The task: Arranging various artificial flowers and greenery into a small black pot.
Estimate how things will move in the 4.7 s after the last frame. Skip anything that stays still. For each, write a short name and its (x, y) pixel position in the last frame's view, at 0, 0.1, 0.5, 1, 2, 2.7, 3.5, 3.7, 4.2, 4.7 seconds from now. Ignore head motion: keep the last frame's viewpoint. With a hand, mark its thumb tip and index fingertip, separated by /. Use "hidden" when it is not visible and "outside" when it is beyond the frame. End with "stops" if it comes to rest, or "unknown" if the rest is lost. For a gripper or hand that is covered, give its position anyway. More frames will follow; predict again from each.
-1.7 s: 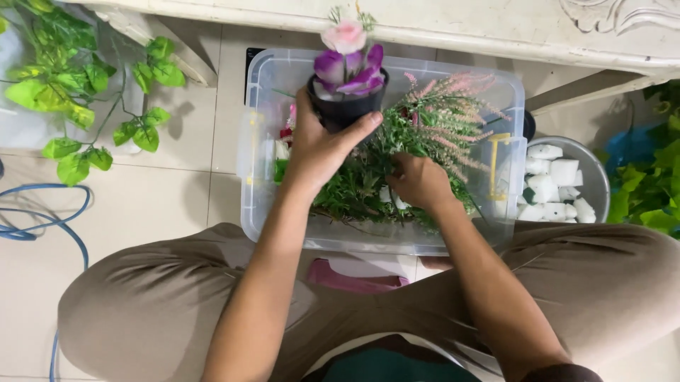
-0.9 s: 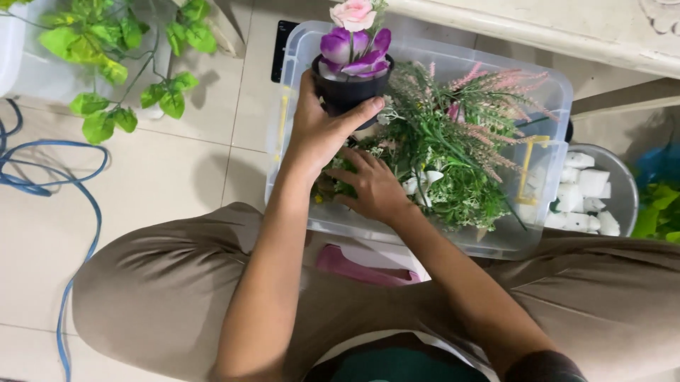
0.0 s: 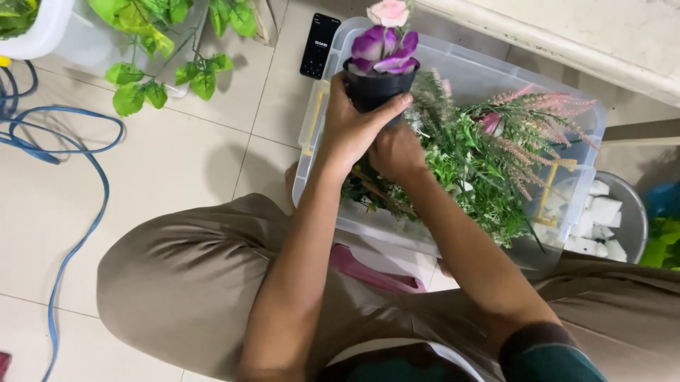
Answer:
small black pot with purple and pink flowers: (378, 85) (374, 90) (368, 89) (417, 106) (460, 156) (465, 165) (471, 156) stops
white flower spike with green tip: hidden hidden (412, 119) (542, 91) outside (644, 108) (618, 122) (595, 117) (575, 119) (564, 117)
tangle of artificial greenery with pink sprigs: (473, 159) (473, 156) (468, 159) (478, 190) stops
left hand: (406, 103)/(370, 69) (402, 107)/(366, 70) (395, 107)/(355, 65) (462, 132)/(413, 65) (479, 194)/(454, 123) (486, 205)/(465, 136) (497, 196)/(472, 134) (500, 196)/(475, 133) (502, 201)/(474, 141) (497, 196)/(476, 134)
right hand: (375, 138)/(379, 131) (386, 122)/(395, 107) (404, 117)/(405, 116) (534, 127)/(522, 156) (620, 118)/(584, 136) (570, 122)/(544, 149) (528, 156)/(525, 156) (515, 153)/(513, 150) (513, 165)/(501, 158) (511, 153)/(509, 156)

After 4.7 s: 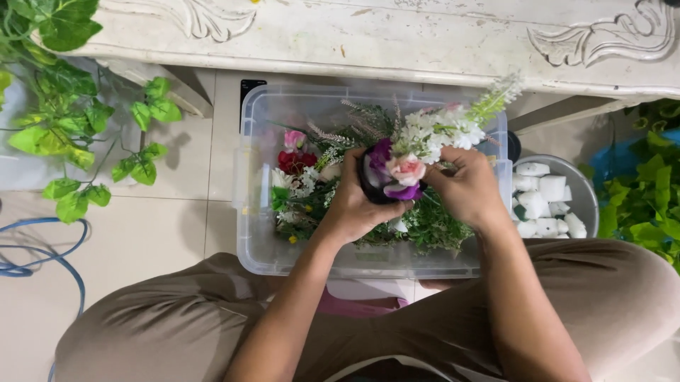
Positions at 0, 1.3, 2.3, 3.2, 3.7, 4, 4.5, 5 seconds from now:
small black pot with purple and pink flowers: (387, 180) (295, 148) (280, 144) (385, 179) (407, 185) (395, 179) (377, 168) (380, 173)
white flower spike with green tip: (452, 126) (296, 63) (251, 53) (406, 62) (434, 82) (397, 65) (375, 59) (378, 86)
white flower spike with green tip: hidden hidden (351, 163) (497, 138) (493, 104) (487, 101) (493, 80) (536, 87)
tangle of artificial greenery with pink sprigs: (421, 210) (393, 173) (419, 206) stops
left hand: (414, 209)/(382, 159) (323, 165)/(282, 117) (329, 157)/(278, 114) (436, 194)/(376, 133) (448, 214)/(406, 149) (438, 206)/(405, 150) (425, 180)/(361, 123) (418, 183)/(349, 143)
right hand: (419, 167)/(420, 169) (318, 190)/(316, 195) (364, 161)/(365, 169) (539, 112)/(547, 123) (504, 138)/(510, 100) (466, 153)/(501, 95) (458, 144)/(459, 131) (463, 142)/(473, 134)

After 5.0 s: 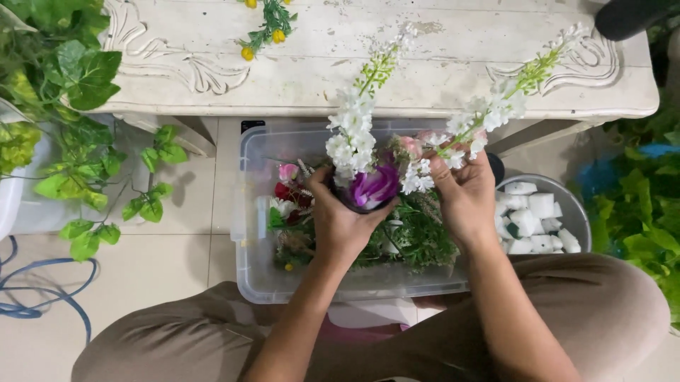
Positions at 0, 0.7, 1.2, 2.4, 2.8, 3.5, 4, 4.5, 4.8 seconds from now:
white flower spike with green tip: (356, 117) (352, 133) (348, 137) (334, 141) (367, 144) (288, 157) (288, 160) (310, 162) (304, 166)
white flower spike with green tip: (492, 110) (466, 125) (447, 130) (446, 142) (456, 137) (460, 138) (447, 138) (447, 149) (446, 145)
left hand: (398, 200)/(334, 168) (396, 200)/(332, 172) (393, 202)/(331, 174) (393, 202)/(327, 170) (403, 201)/(340, 162) (337, 173)/(351, 210) (348, 173)/(359, 204) (375, 173)/(366, 180) (370, 180)/(359, 196)
right hand: (434, 161)/(444, 154) (410, 176)/(429, 143) (394, 181)/(407, 151) (404, 175)/(412, 171) (400, 181)/(396, 172) (411, 175)/(402, 168) (396, 180)/(400, 165) (377, 192)/(377, 183) (394, 184)/(384, 187)

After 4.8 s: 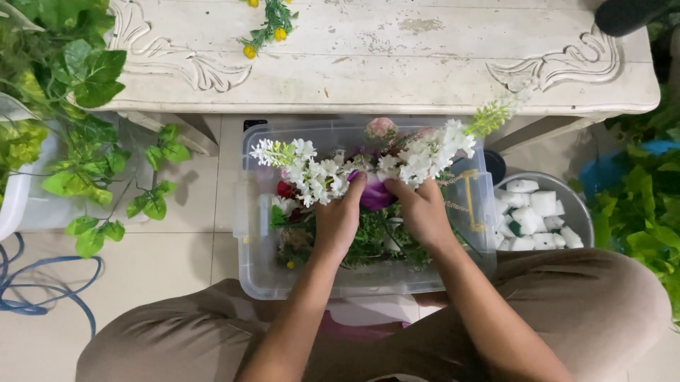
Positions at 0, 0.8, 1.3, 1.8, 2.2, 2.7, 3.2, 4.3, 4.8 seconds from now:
small black pot with purple and pink flowers: (372, 193) (374, 191) (381, 193) (374, 197) (378, 200) (375, 200) (367, 200) (362, 198) (359, 201)
white flower spike with green tip: (305, 166) (305, 163) (318, 166) (301, 149) (313, 153) (303, 152) (294, 151) (311, 159) (300, 158)
white flower spike with green tip: (444, 144) (449, 146) (459, 136) (438, 136) (449, 136) (434, 137) (422, 123) (427, 133) (426, 139)
left hand: (369, 179)/(359, 195) (371, 176)/(361, 177) (374, 182)/(363, 223) (369, 186)/(366, 215) (368, 192)/(379, 213) (369, 196)/(367, 212) (353, 182)/(371, 189) (346, 193)/(360, 184) (342, 196)/(359, 187)
right hand: (393, 183)/(383, 186) (384, 180)/(390, 179) (402, 164)/(397, 178) (393, 173)/(393, 181) (400, 175)/(397, 173) (389, 182)/(401, 163) (386, 169)/(436, 143) (369, 198)/(360, 193) (376, 196)/(362, 186)

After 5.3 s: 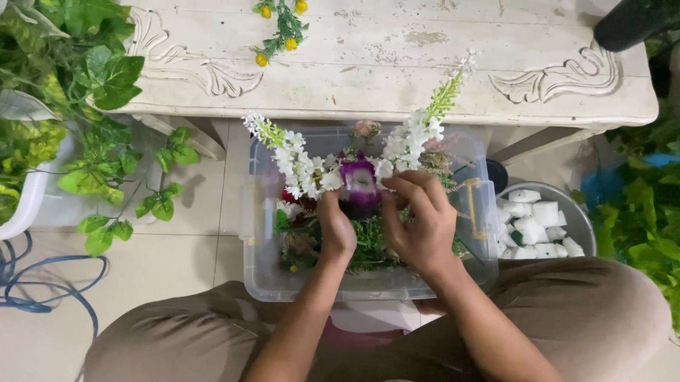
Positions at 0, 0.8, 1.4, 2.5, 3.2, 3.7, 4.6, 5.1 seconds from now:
small black pot with purple and pink flowers: (360, 202) (366, 181) (332, 175) (302, 166) (312, 167) (325, 170) (322, 170) (316, 166)
white flower spike with green tip: (292, 157) (306, 136) (253, 131) (220, 131) (239, 126) (264, 129) (264, 134) (257, 131)
white flower spike with green tip: (421, 127) (431, 100) (384, 93) (332, 102) (349, 104) (369, 114) (361, 119) (354, 116)
tangle of artificial greenery with pink sprigs: (374, 236) (374, 236) (374, 236) (371, 208) (378, 202) (383, 211) (383, 211) (390, 198)
left hand: (346, 194)/(348, 176) (375, 174)/(328, 160) (356, 180)/(324, 178) (328, 170)/(281, 150) (337, 169)/(302, 161) (352, 172)/(313, 162) (350, 171)/(311, 157) (344, 168)/(305, 150)
right hand: (390, 189)/(385, 178) (404, 175)/(422, 150) (386, 188)/(383, 167) (360, 194)/(359, 171) (390, 175)/(389, 170) (365, 206)/(358, 195) (373, 210)/(371, 207) (346, 255)/(338, 249)

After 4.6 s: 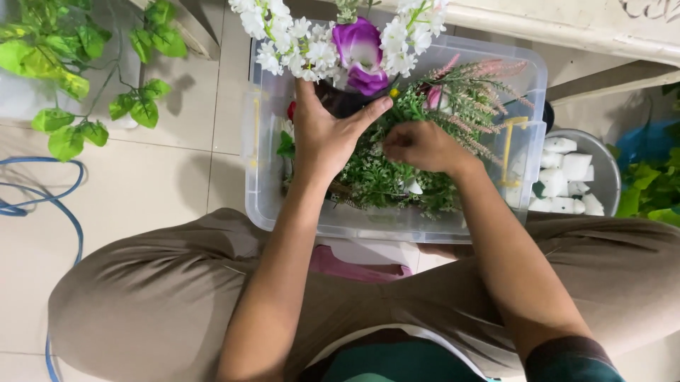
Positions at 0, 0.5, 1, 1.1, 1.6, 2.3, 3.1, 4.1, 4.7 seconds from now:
small black pot with purple and pink flowers: (350, 97) (344, 89) (340, 94) (340, 92) (343, 94) (323, 95) (315, 93) (328, 101) (324, 95)
white flower spike with green tip: (279, 36) (270, 29) (265, 42) (265, 40) (277, 41) (251, 45) (238, 42) (247, 27) (228, 30)
white flower spike with green tip: (412, 28) (405, 22) (391, 31) (391, 30) (400, 32) (371, 33) (363, 22) (396, 3) outside
tangle of artificial greenery with pink sprigs: (412, 154) (421, 142) (432, 134) (439, 133) (436, 130) (426, 123) (413, 150) stops
left hand: (387, 100)/(337, 77) (380, 95)/(332, 66) (372, 98)/(319, 61) (375, 98)/(322, 65) (377, 99)/(330, 76) (355, 98)/(307, 85) (350, 96)/(297, 64) (365, 109)/(299, 60) (359, 101)/(299, 75)
right hand: (392, 154)/(389, 151) (357, 203)/(346, 194) (386, 151)/(390, 99) (390, 140)/(396, 87) (378, 120)/(380, 120) (349, 149)/(347, 131) (329, 192)/(324, 179) (330, 195)/(324, 181) (354, 145)/(359, 135)

